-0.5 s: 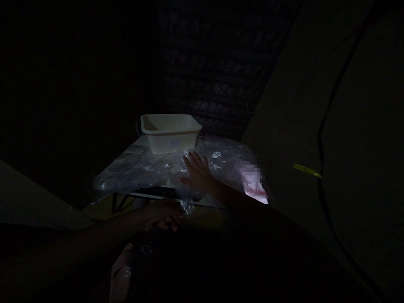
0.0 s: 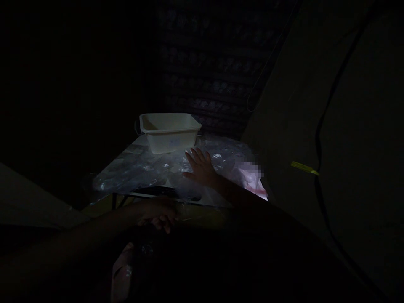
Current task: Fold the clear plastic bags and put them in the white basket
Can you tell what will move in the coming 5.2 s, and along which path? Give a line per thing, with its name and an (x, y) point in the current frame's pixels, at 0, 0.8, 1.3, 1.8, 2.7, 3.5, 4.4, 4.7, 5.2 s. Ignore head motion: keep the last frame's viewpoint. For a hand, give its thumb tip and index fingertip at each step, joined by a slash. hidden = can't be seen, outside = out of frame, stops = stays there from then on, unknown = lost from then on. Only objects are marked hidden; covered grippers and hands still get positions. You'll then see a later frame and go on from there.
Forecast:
left hand: (179, 218)/(178, 221) (180, 208)/(192, 204) (175, 214)/(188, 211) (173, 219)/(184, 213) (164, 223)/(175, 220) (171, 182)/(176, 177) (184, 160)/(181, 152) (204, 176)/(205, 169) (206, 190)/(202, 185)
right hand: (184, 173)/(187, 153) (210, 165)/(214, 146) unknown

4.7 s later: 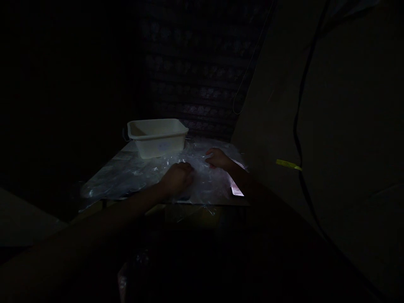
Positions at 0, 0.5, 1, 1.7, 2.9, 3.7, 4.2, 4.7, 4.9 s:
clear plastic bag: hidden hidden (184, 178) (189, 178) (191, 179) (182, 183) (183, 181) (179, 173) (176, 175)
left hand: (192, 177)/(193, 170) (194, 190)/(191, 186) (180, 177)/(184, 173) (185, 186)/(187, 178) (192, 189)/(194, 181) (157, 192)/(164, 190) (169, 197)/(177, 193) (169, 174)/(171, 180) (165, 171)/(168, 177)
right hand: (206, 161)/(205, 155) (192, 164)/(189, 159) (190, 161)/(187, 164) (195, 172)/(199, 175) (198, 183)/(202, 177) (200, 181)/(196, 173) (202, 176)/(196, 171) (195, 182)/(190, 173) (194, 176)/(192, 179)

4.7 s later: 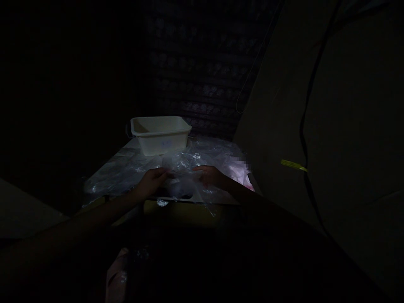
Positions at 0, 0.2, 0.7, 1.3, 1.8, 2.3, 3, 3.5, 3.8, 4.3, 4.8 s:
clear plastic bag: (182, 171) (178, 173) (181, 169) (182, 174) (183, 176) (183, 175) (186, 174) (184, 161) (186, 160) stops
left hand: (172, 172)/(174, 178) (168, 168)/(170, 174) (170, 179)/(169, 179) (169, 181)/(168, 180) (169, 181)/(165, 179) (168, 180)/(163, 174) (179, 189)/(184, 176) (170, 146)/(170, 148) (175, 146)/(174, 149) (179, 158)/(180, 159) (176, 158)/(175, 154)
right hand: (198, 180)/(192, 172) (197, 174)/(195, 177) (198, 175)/(196, 177) (199, 175)/(198, 177) (201, 173)/(200, 177) (200, 177)/(200, 172) (197, 177)/(196, 176) (196, 147)/(197, 149) (199, 147)/(199, 150) (192, 157)/(194, 160) (199, 154)/(202, 157)

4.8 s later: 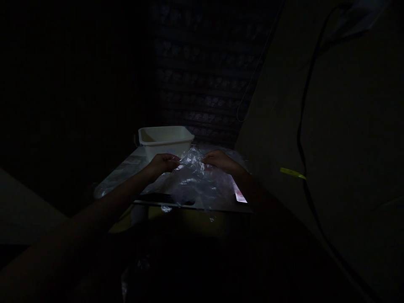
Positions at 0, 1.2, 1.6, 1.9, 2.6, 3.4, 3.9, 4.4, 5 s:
left hand: (181, 165)/(179, 161) (178, 169)/(178, 168) (177, 169)/(179, 166) (178, 169)/(180, 166) (185, 173)/(187, 168) (179, 174)/(179, 169) (182, 176)/(181, 171) (179, 174)/(178, 171) (177, 171)/(176, 170)
right hand: (202, 161)/(205, 165) (203, 166)/(203, 165) (205, 165)/(206, 163) (206, 165)/(205, 163) (207, 159)/(208, 157) (200, 165)/(203, 165) (201, 164)/(202, 165) (202, 171)/(205, 167) (204, 171)/(203, 163)

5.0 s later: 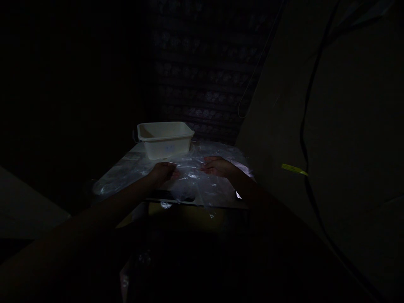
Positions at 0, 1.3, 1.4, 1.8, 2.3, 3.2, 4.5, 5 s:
clear plastic bag: (189, 171) (188, 176) (187, 177) (184, 174) (185, 172) (182, 176) (183, 173) (178, 168)
left hand: (176, 168)/(176, 167) (192, 170)/(190, 169) (191, 166)/(190, 168) (185, 161)/(184, 162) (184, 160)/(181, 163) (184, 156)/(182, 159) (180, 158)/(178, 159) (171, 153)/(169, 155)
right hand: (204, 168)/(203, 159) (194, 157)/(195, 159) (193, 158)/(193, 160) (200, 151)/(198, 158) (195, 156)/(198, 164) (192, 160)/(192, 162) (190, 173)/(193, 174) (197, 183)/(196, 183)

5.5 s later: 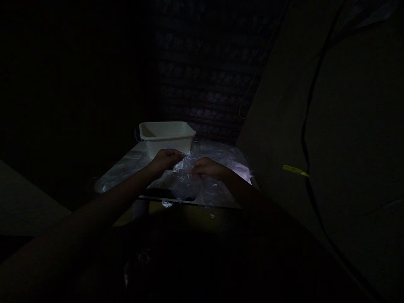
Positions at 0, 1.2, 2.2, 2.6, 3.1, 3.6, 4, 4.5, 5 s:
clear plastic bag: (186, 168) (189, 156) (190, 162) (189, 162) (189, 172) (192, 172) (190, 169) (188, 164) (182, 152)
left hand: (185, 156)/(183, 157) (184, 162)/(184, 160) (183, 157)/(188, 158) (186, 162)/(186, 161) (190, 169)/(188, 172) (190, 169)/(188, 169) (187, 166)/(184, 165) (173, 151)/(173, 145) (150, 145)/(155, 142)
right hand: (189, 174)/(194, 174) (196, 160)/(197, 160) (196, 157)/(198, 158) (195, 158)/(198, 159) (190, 165)/(192, 166) (192, 159)/(193, 162) (195, 158)/(195, 161) (195, 158)/(196, 160) (189, 147)/(190, 148)

